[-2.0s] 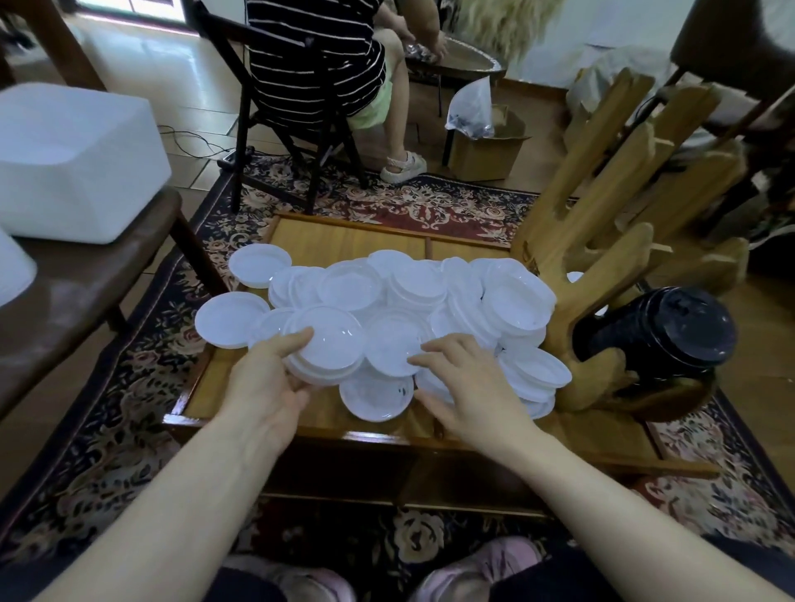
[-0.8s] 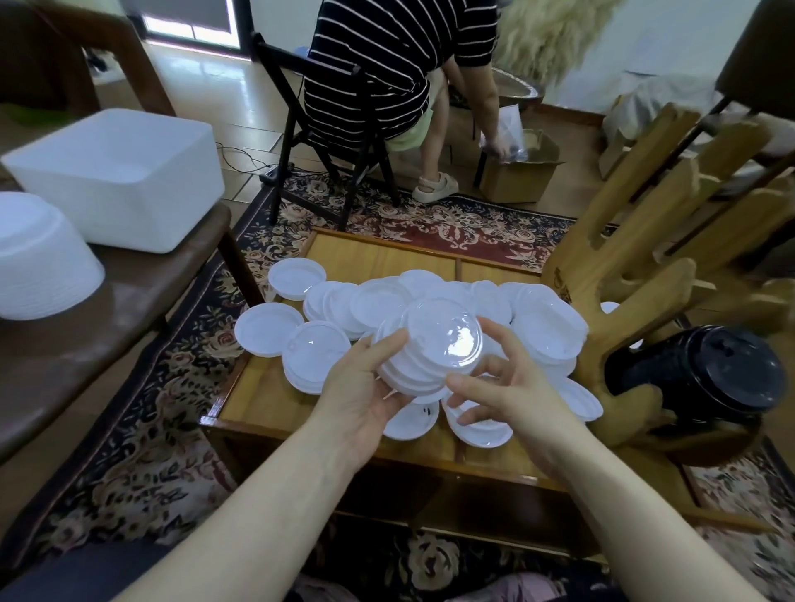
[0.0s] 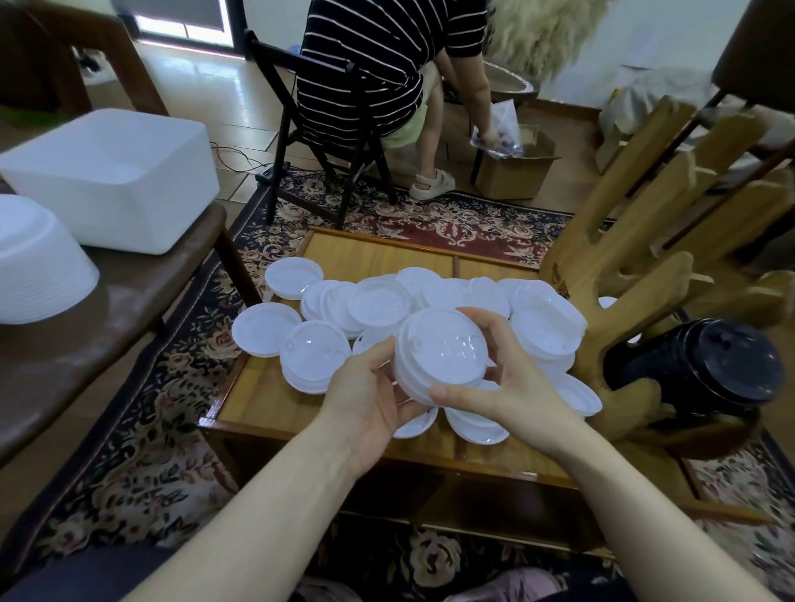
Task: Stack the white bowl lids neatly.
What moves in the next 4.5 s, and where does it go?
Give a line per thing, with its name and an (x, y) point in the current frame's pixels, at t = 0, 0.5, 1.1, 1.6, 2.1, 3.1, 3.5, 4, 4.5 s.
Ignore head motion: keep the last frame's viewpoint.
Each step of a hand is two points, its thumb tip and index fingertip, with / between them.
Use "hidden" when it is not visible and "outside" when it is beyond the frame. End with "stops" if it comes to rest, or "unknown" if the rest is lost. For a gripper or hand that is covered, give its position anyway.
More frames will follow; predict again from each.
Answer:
stack of white plastic lids: (434, 361) (430, 360) (345, 336) (372, 345) (408, 358) (442, 365) (440, 370) (446, 372) (439, 377)
white plastic lid: hidden hidden (415, 363) (461, 302) (439, 333) (447, 357) hidden hidden hidden
left hand: (408, 338)/(430, 339) (419, 344)/(418, 343) (338, 313)/(334, 308) (364, 325)/(357, 321) (402, 327)/(408, 327) (433, 340)/(442, 339) (424, 340)/(434, 341) (439, 348)/(446, 348) (424, 344)/(430, 349)
right hand: (428, 393)/(453, 316) (419, 398)/(450, 327) (425, 420)/(424, 387) (485, 321)/(482, 322) (435, 389)/(459, 312) (433, 402)/(454, 320) (420, 405)/(451, 333) (419, 411)/(456, 324) (535, 344)/(537, 323)

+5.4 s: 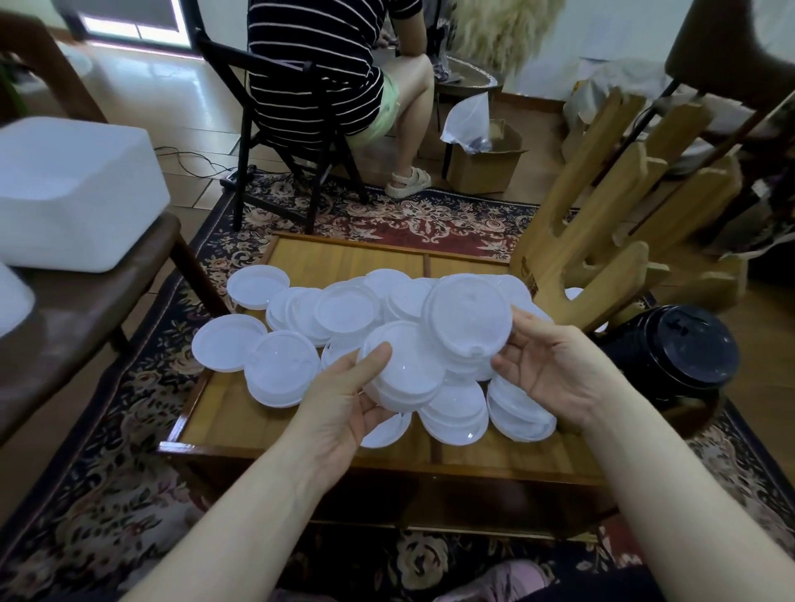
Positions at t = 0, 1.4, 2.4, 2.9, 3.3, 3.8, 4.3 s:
stack of white plastic lids: (401, 366) (410, 371) (383, 364) (376, 363) (383, 368) (399, 385) (414, 385)
white plastic lid: (467, 318) (424, 360) hidden hidden hidden hidden hidden
few nested white lids: (470, 338) (470, 338) (470, 338) (472, 327) (466, 325) (422, 368) (430, 376)
left hand: (390, 349)/(392, 343) (381, 341)/(402, 340) (371, 347)/(371, 339) (368, 346)/(364, 333) (375, 351)/(372, 340) (385, 343)/(399, 342) (385, 337)/(409, 345)
right hand: (505, 312)/(481, 301) (405, 403)/(420, 314) (460, 354)/(478, 291) (456, 347)/(471, 294) (444, 348)/(461, 289) (419, 424)/(400, 329) (431, 419)/(412, 331)

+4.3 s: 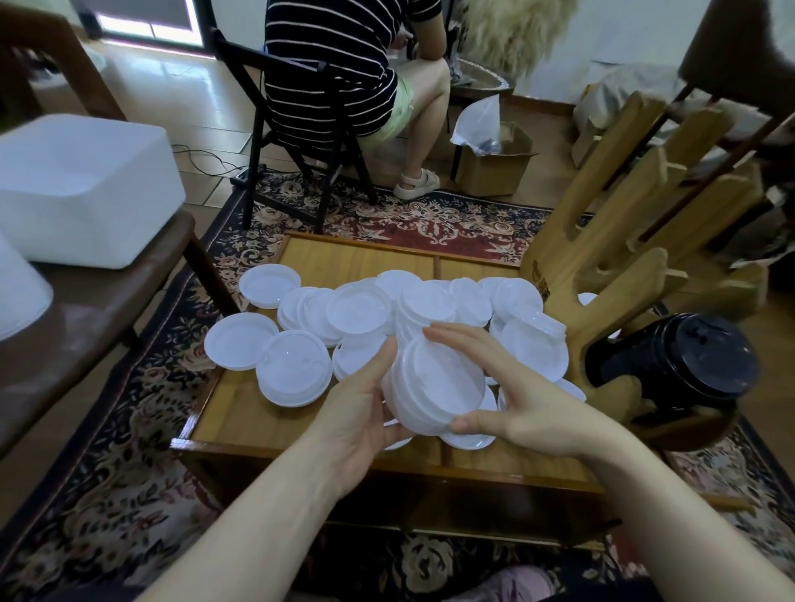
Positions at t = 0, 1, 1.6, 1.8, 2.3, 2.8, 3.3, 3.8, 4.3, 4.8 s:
stack of white plastic lids: (429, 387) (431, 384) (428, 383) (426, 384) (420, 374) (413, 382) (430, 372) (429, 369) (425, 369) (425, 379)
few nested white lids: (535, 345) (535, 345) (531, 347) (529, 349) (460, 309) (433, 348) (438, 359) hidden hidden hidden
left hand: (400, 339)/(423, 347) (436, 366)/(428, 354) (421, 372)/(423, 355) (420, 373)/(421, 355) (404, 344)/(410, 341) (396, 337)/(411, 338) (393, 342)/(418, 343) (412, 348)/(416, 346) (404, 350)/(406, 341) (406, 354)/(414, 354)
right hand: (445, 423)/(427, 333) (429, 426)/(426, 325) (534, 332)/(541, 301) (547, 331)/(542, 308) (484, 337)/(484, 307) (429, 384)/(445, 361) (409, 388)/(440, 337) (407, 393)/(438, 320) (449, 342)/(434, 321) (452, 347)/(431, 333)

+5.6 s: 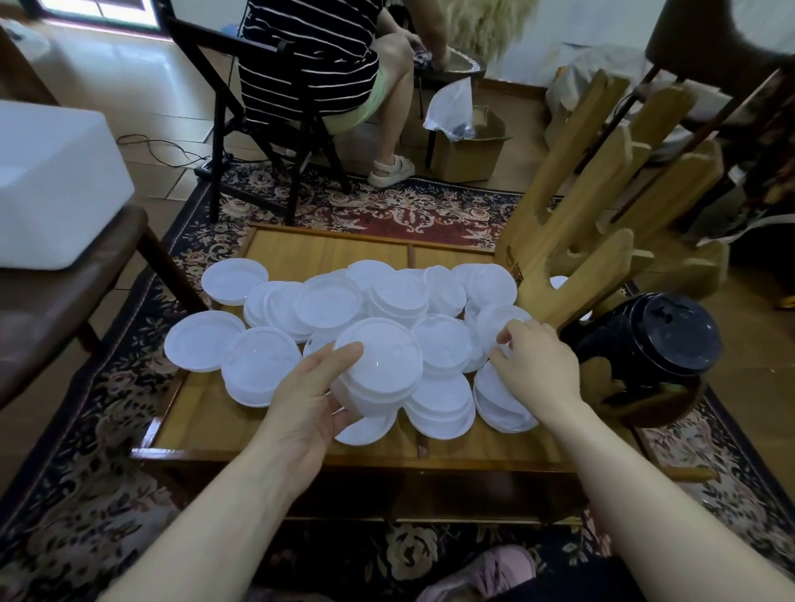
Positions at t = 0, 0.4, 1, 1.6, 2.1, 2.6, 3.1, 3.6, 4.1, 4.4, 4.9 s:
stack of white plastic lids: (375, 366) (379, 362) (386, 373) (397, 370) (398, 366) (398, 366) (394, 371) (358, 358) (366, 359) (382, 365) (392, 383)
white plastic lid: (504, 330) (504, 288) (423, 346) (412, 348) hidden hidden hidden hidden hidden hidden hidden
few nested white lids: (441, 344) (441, 344) (441, 344) (441, 344) (441, 344) (441, 344) (441, 344) (441, 344) (454, 329) (453, 334) (415, 358)
left hand: (361, 350)/(362, 340) (364, 348)/(364, 339) (374, 345)/(375, 336) (358, 330)/(383, 332) (380, 345)/(385, 340) (371, 341)/(380, 341) (385, 349)/(382, 336) (353, 338)/(353, 327) (355, 341)/(355, 327) (364, 339)/(375, 333) (383, 345)/(399, 344)
right hand: (502, 338)/(506, 338) (534, 285)/(527, 286) (452, 338)/(434, 316) (408, 386)/(415, 301) (391, 397)/(408, 310) (389, 410)/(407, 316) (390, 415)/(397, 315) (433, 355)/(455, 296) (434, 349)/(463, 287) (452, 372)/(450, 285) (405, 378)/(393, 318)

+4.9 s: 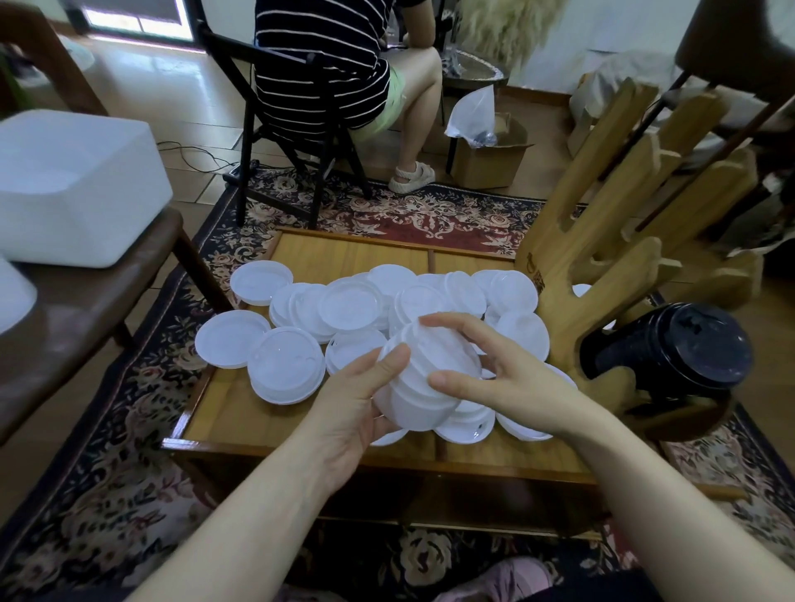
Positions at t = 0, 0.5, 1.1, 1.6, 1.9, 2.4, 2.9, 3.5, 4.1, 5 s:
stack of white plastic lids: (414, 385) (425, 383) (419, 371) (423, 379) (365, 352) (366, 355) (363, 357) (376, 360) (411, 390) (418, 374)
few nested white lids: (458, 403) (458, 403) (458, 403) (458, 403) (458, 403) (458, 403) (450, 401) (466, 345) (428, 371) (424, 360)
left hand: (406, 347)/(420, 347) (404, 341)/(420, 344) (408, 354)/(412, 338) (421, 374)/(411, 326) (363, 337)/(340, 301) (358, 338)/(339, 306) (357, 338)/(335, 310) (370, 340)/(352, 314) (396, 344)/(409, 341) (411, 365)/(406, 329)
right hand: (428, 380)/(416, 321) (416, 404)/(411, 329) (415, 416)/(413, 315) (422, 421)/(419, 319) (472, 389)/(471, 318) (439, 413)/(440, 359) (424, 402)/(458, 362) (451, 356)/(468, 296) (445, 404)/(414, 331) (429, 401)/(422, 324)

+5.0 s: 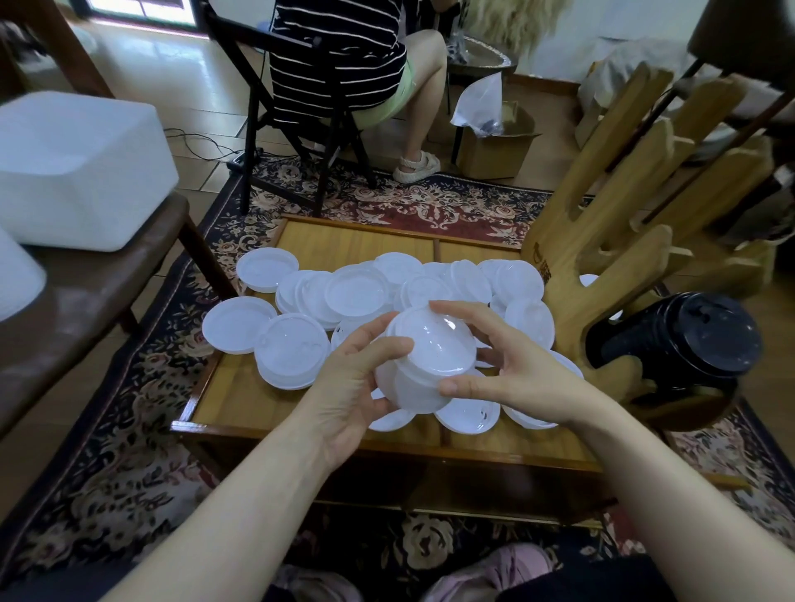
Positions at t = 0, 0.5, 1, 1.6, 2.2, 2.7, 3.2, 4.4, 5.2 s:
stack of white plastic lids: (425, 360) (428, 356) (385, 340) (393, 348) (415, 368) (427, 364) (433, 358) (433, 361) (377, 328)
white plastic lid: (468, 408) (468, 408) (458, 397) (489, 324) (448, 329) (450, 336) (445, 345) hidden hidden
left hand: (418, 350)/(413, 315) (417, 347)/(417, 304) (380, 330)/(365, 291) (395, 339)/(372, 298) (414, 346)/(408, 308) (422, 336)/(417, 309) (414, 336)/(414, 311) (420, 357)/(418, 316) (367, 324)/(356, 273)
right hand: (436, 386)/(429, 310) (438, 385)/(432, 302) (449, 440)/(455, 413) (512, 332)/(511, 322) (449, 381)/(466, 304) (451, 372)/(455, 291) (433, 383)/(454, 313) (437, 381)/(441, 304) (516, 355)/(518, 314)

